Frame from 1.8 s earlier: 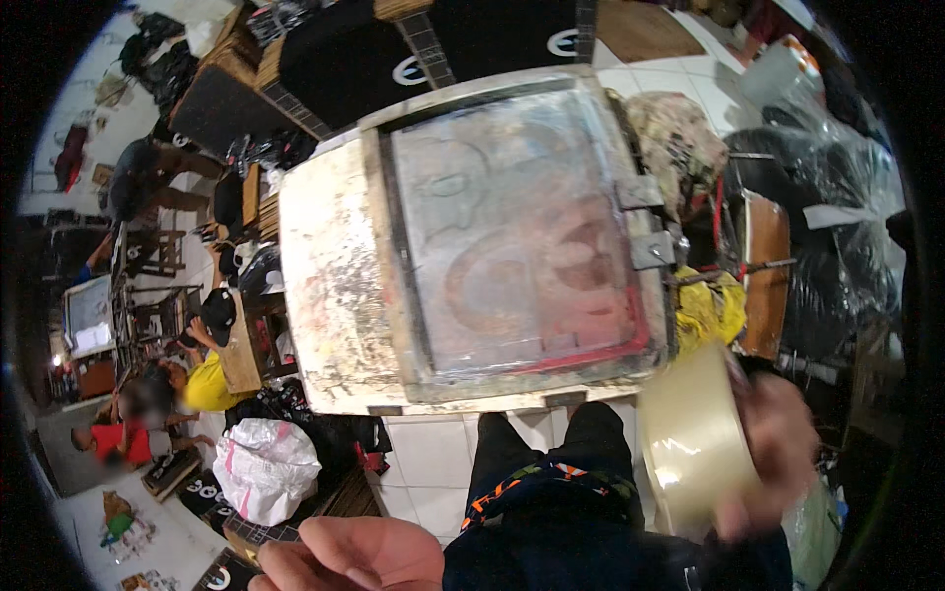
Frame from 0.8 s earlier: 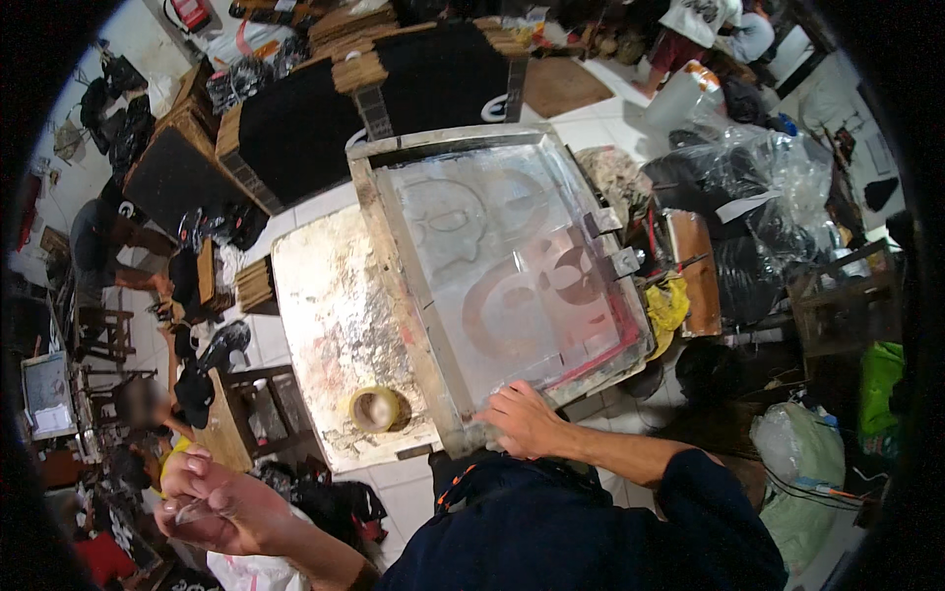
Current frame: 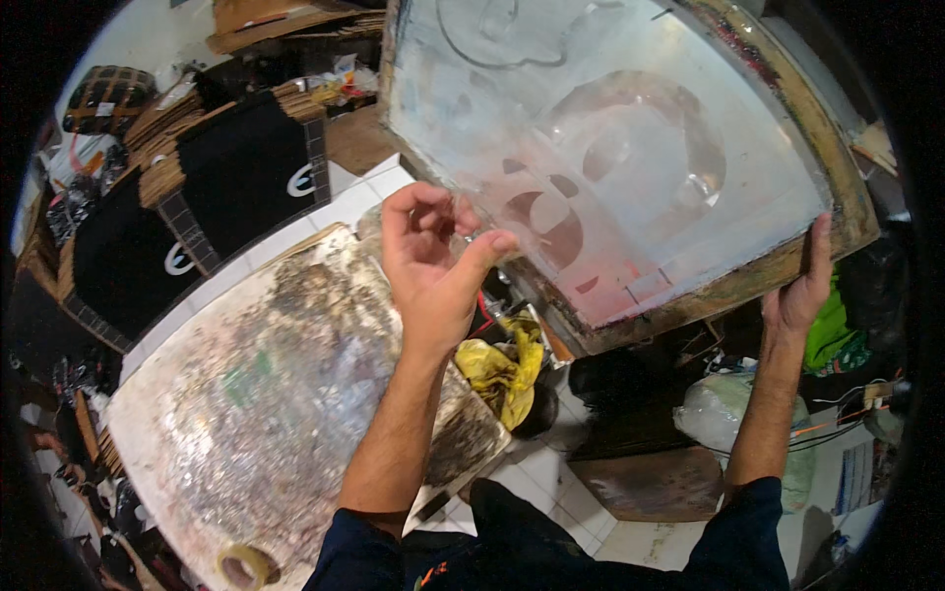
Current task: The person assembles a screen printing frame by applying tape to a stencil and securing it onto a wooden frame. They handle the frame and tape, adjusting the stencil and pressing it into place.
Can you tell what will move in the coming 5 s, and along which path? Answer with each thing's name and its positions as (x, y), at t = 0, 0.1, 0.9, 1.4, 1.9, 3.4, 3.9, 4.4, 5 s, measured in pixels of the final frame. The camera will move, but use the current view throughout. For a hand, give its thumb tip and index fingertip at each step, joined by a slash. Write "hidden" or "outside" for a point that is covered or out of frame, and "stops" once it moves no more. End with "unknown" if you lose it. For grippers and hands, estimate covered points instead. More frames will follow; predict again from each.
wooden screen printing frame: (613, 140) (615, 150) (624, 163) (620, 164) (623, 160) (618, 157) (618, 153) (581, 161) (552, 188)
strip of clear tape: (484, 236) (509, 206) (575, 175) (581, 173) (580, 169) (544, 176) hidden hidden hidden
left hand: (505, 240)/(437, 190) (530, 211)/(471, 170) (592, 182)/(538, 154) (597, 181)/(543, 158) (599, 178)/(548, 162) (574, 179)/(486, 160) (539, 182)/(482, 168) (351, 393)/(333, 384) (294, 459)/(277, 455)
right hand: (821, 222)/(807, 194) (830, 216)/(811, 190) (837, 208)/(824, 185) (837, 209)/(822, 186) (834, 209)/(819, 185) (840, 216)/(824, 193) (834, 212)/(817, 189) (702, 194)/(702, 204) (659, 207)/(652, 214)

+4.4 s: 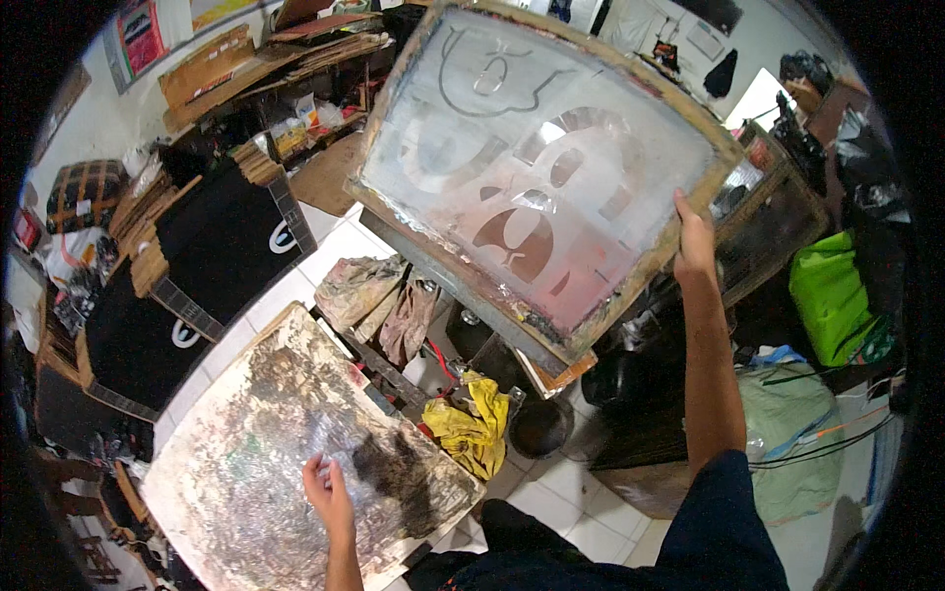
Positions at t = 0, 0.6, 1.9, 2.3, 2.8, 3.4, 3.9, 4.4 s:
wooden screen printing frame: (534, 174) (517, 205) stops
strip of clear tape: hidden hidden hidden (594, 218) (581, 227) (561, 221) (538, 204) (541, 209)
left hand: (332, 462)/(317, 454) (289, 526)/(277, 521) (501, 328)/(473, 314) (588, 230)/(575, 210) (558, 249)/(553, 243) (543, 231)/(540, 235) (515, 204)/(512, 198) (519, 206)/(459, 189)
right hand: (676, 190)/(682, 196) (636, 205)/(632, 211) (575, 202)/(571, 200) (609, 212)/(602, 206) (593, 204)/(593, 198) (579, 208)/(581, 200) (560, 214)/(564, 204) (560, 223)/(575, 209)

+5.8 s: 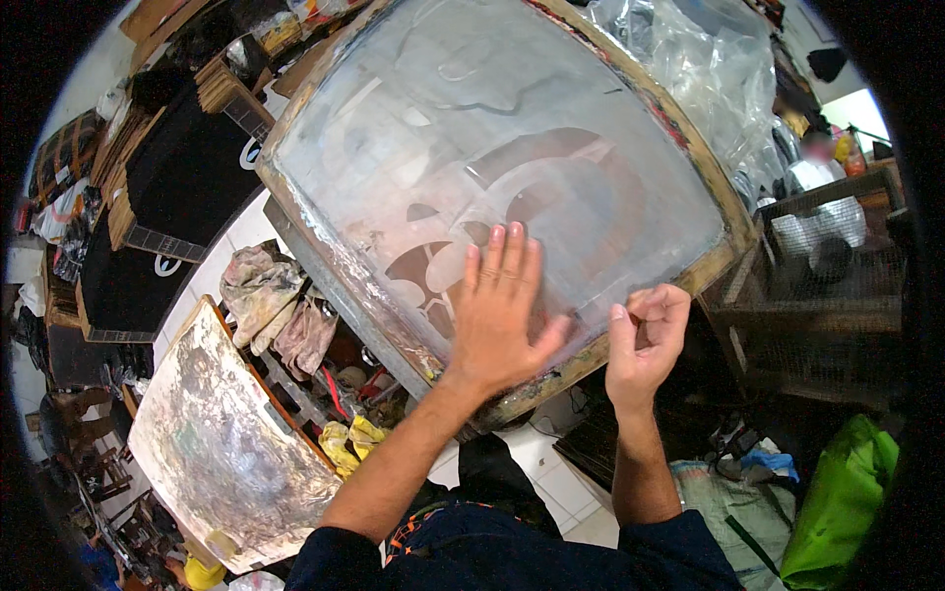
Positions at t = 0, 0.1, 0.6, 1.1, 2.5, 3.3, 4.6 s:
roll of clear packing tape: (223, 544) (223, 544) (223, 544) (223, 544) (223, 544) (223, 544) (255, 590)
wooden screen printing frame: (495, 185) (495, 185) (495, 185) (495, 185) (495, 185) (495, 177) (194, 496)
left hand: (547, 311)/(520, 231) (524, 291)/(491, 217) (582, 350)/(554, 261) (398, 488)/(367, 445) (304, 463)/(278, 450) (309, 547)/(296, 540) (270, 581)/(269, 582)
right hand: (614, 308)/(645, 296) (629, 320)/(659, 310) (623, 359)/(644, 356) (491, 280)/(478, 229) (453, 462)/(446, 443) (674, 282)/(630, 275) (267, 548)/(248, 532)

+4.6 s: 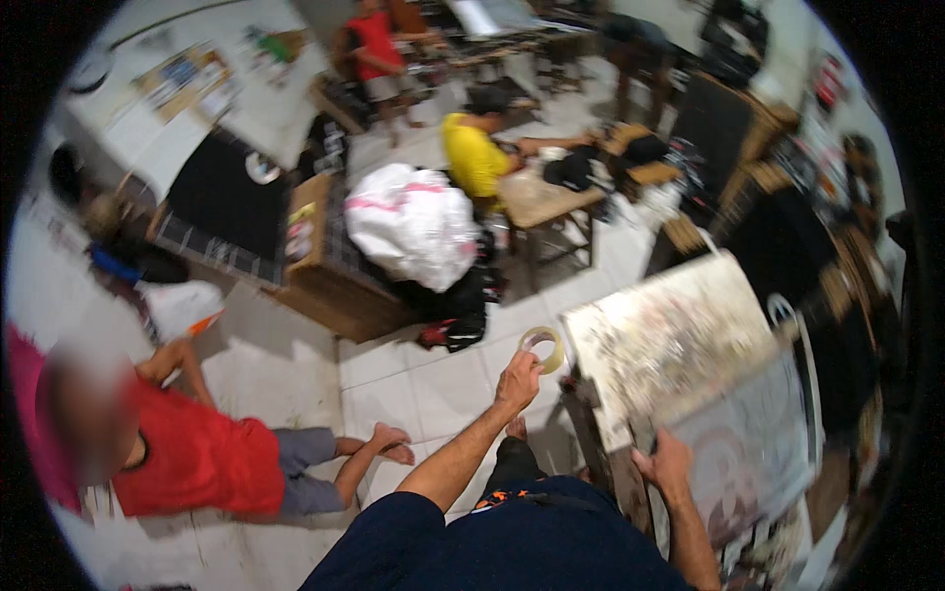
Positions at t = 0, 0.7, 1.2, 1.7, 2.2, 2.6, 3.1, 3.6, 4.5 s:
roll of clear packing tape: (542, 350) (291, 236) (297, 226) hidden hidden hidden hidden hidden hidden
wooden screen printing frame: (741, 451) (732, 377) (732, 377) (732, 377) (757, 411) (791, 456) (808, 538) (815, 557) (842, 506)
board with black printed fabric: hidden hidden (690, 276) (690, 276) (690, 276) (720, 318) (774, 280) (805, 179) (704, 388)
left hand: (536, 367)/(532, 361) (298, 246)/(294, 245) (304, 236)/(295, 228) (541, 212)/(539, 209) (688, 250)/(683, 249) (688, 244)/(687, 247) (765, 226)/(761, 223) (739, 48)/(736, 52) (741, 273)/(731, 270)
right hand: (632, 457)/(655, 442) (622, 444)/(640, 441) (566, 376)/(571, 398) (667, 326)/(673, 335) (680, 417)/(688, 435) (741, 475)/(736, 500) unknown

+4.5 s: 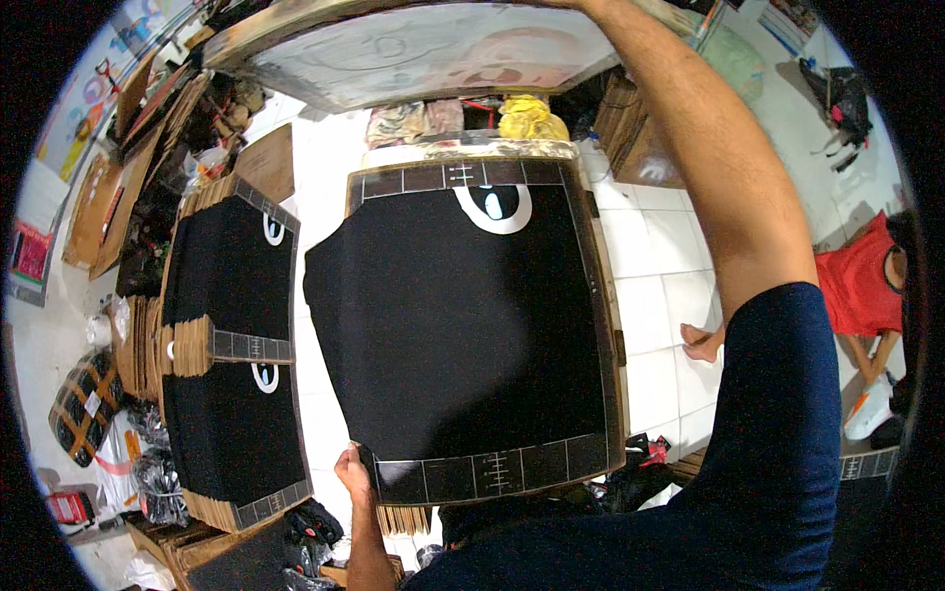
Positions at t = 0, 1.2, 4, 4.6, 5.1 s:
wooden screen printing frame: (436, 52) (433, 37) (457, 61) (486, 211) (492, 207)
board with black printed fabric: (465, 328) (475, 312) (478, 290) (507, 371) (507, 371)
left hand: (347, 443)/(360, 451) (366, 426)/(351, 432) (616, 356)/(608, 310) (526, 416)/(530, 393) (449, 306)/(435, 289)
right hand: outside outside outside (496, 351)/(490, 324) (529, 300)/(534, 277)

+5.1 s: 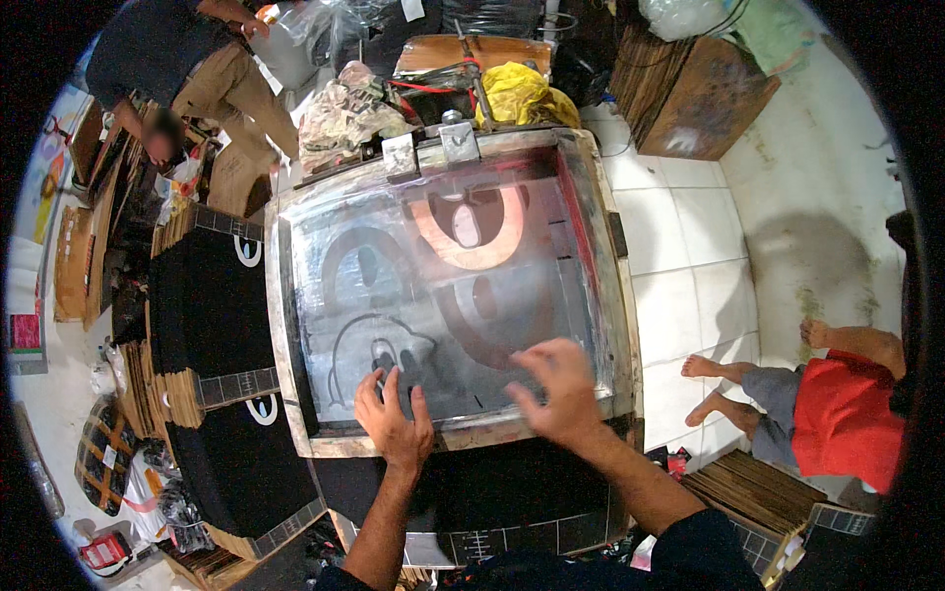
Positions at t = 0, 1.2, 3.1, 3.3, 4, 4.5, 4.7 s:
wooden screen printing frame: (446, 293) (444, 293) (456, 309) (447, 302) (446, 297) (438, 297) (434, 298)
left hand: (416, 393)/(396, 373) (420, 404)/(403, 385) (466, 467)/(454, 432) (466, 456)/(457, 423) (468, 446)/(459, 417) (463, 450)/(437, 416) (471, 450)/(443, 420)
right hand: (516, 391)/(524, 360) (597, 338)/(622, 282) (495, 357)/(463, 350) (505, 465)/(480, 477) (540, 509)/(508, 511) (557, 409)/(537, 387) (536, 394)/(534, 372)

